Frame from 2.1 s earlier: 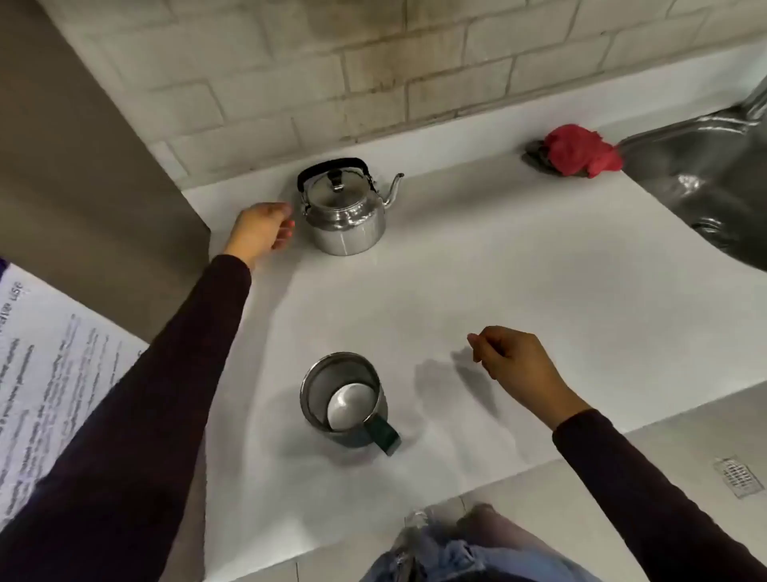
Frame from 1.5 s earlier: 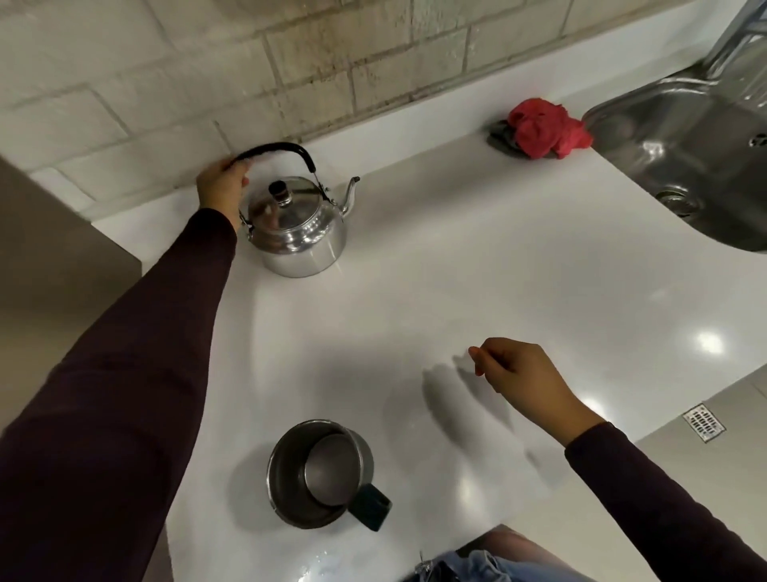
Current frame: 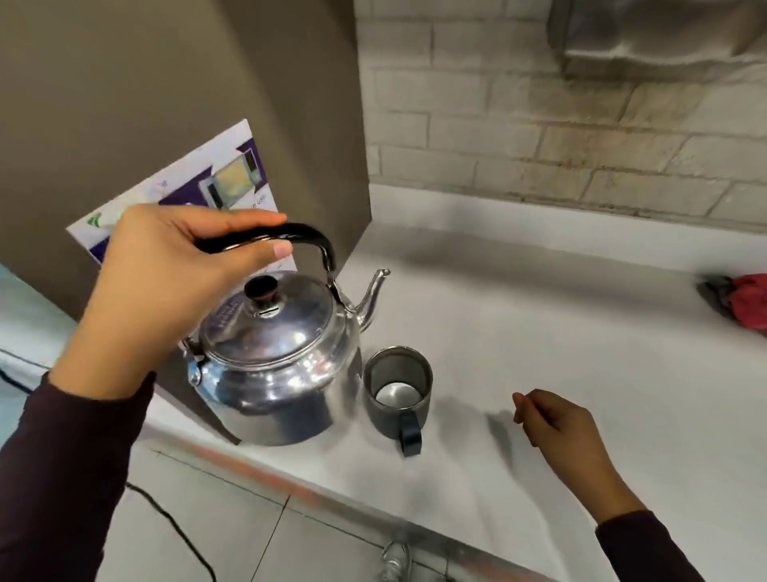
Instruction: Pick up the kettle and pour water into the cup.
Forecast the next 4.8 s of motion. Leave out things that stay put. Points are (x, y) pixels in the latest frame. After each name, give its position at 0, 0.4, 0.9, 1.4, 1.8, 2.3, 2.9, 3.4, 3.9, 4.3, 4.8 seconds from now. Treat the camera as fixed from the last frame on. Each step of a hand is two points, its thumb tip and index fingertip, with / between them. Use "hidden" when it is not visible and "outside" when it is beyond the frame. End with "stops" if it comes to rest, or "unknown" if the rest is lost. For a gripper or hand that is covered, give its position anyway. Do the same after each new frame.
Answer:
silver kettle with black handle: (278, 358) (259, 451) (229, 474) (225, 469) (219, 471) (218, 491) (204, 505) (202, 510) (207, 511) (211, 507) (233, 497)
left hand: (291, 244)/(287, 214) (291, 349)/(294, 315) (287, 364)/(296, 337) (296, 360)/(305, 337) (294, 360)/(303, 342) (296, 369)/(308, 349) (285, 373)/(298, 352) (278, 374)/(290, 345) (287, 370)/(299, 345) (290, 369)/(306, 350) (263, 368)/(265, 348)
right hand: (516, 396)/(522, 430) (499, 402)/(510, 436) (499, 406)/(510, 439) (506, 402)/(514, 434) (503, 400)/(511, 431) (503, 395)/(513, 428) (499, 394)/(509, 425) stops

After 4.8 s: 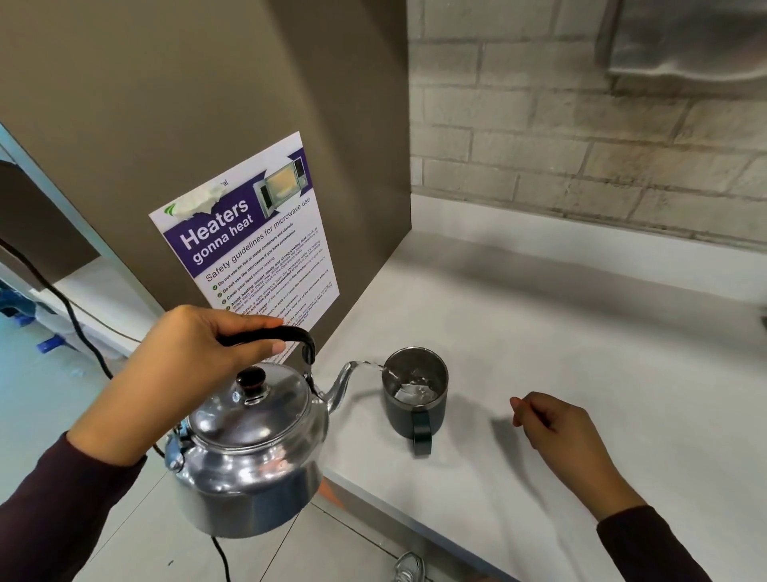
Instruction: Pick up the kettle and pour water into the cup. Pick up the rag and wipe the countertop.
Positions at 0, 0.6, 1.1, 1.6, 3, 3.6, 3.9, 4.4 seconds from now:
silver kettle with black handle: (252, 446) (313, 330) (413, 237) (516, 260) (517, 269) stops
left hand: (289, 343)/(291, 325) (324, 246)/(319, 222) (442, 147)/(439, 128) (559, 201)/(556, 196) (504, 243)/(497, 225) (607, 317)/(630, 316) (666, 369)/(704, 373) outside
right hand: (514, 402)/(522, 433) (521, 389)/(523, 420) (548, 375)/(546, 406) (588, 376)/(579, 404) (569, 382)/(563, 410) (634, 383)/(630, 412) (725, 421)/(731, 454) outside

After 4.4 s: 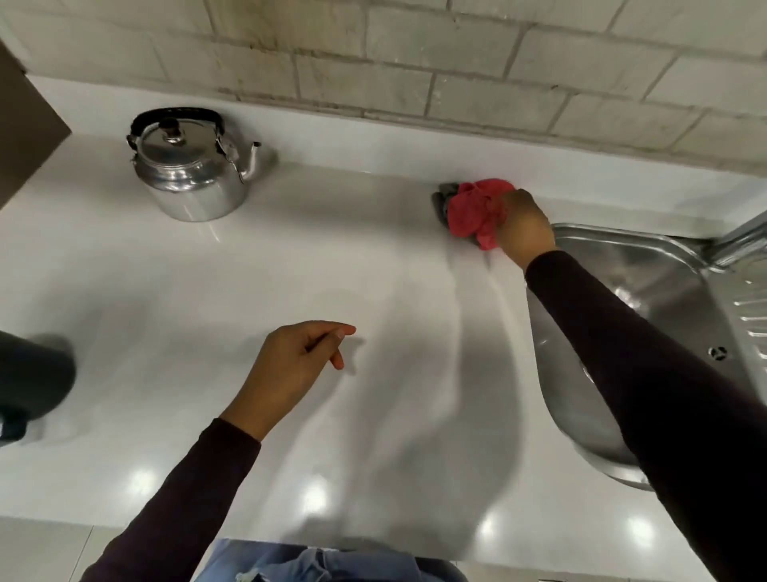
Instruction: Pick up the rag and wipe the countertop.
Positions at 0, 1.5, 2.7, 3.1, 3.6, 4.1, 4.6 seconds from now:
dark green steel mug: (29, 382) (29, 382) outside outside outside (14, 368) (16, 381)
red rag: (478, 210) (140, 410) (84, 329) outside (63, 413) (113, 373) (74, 389)
left hand: (340, 326)/(359, 327) outside outside outside outside outside outside
right hand: (483, 218)/(483, 205) (187, 344)/(212, 398) (84, 298)/(78, 295) outside (54, 434)/(54, 421) (114, 356)/(123, 338) (86, 371)/(99, 353)

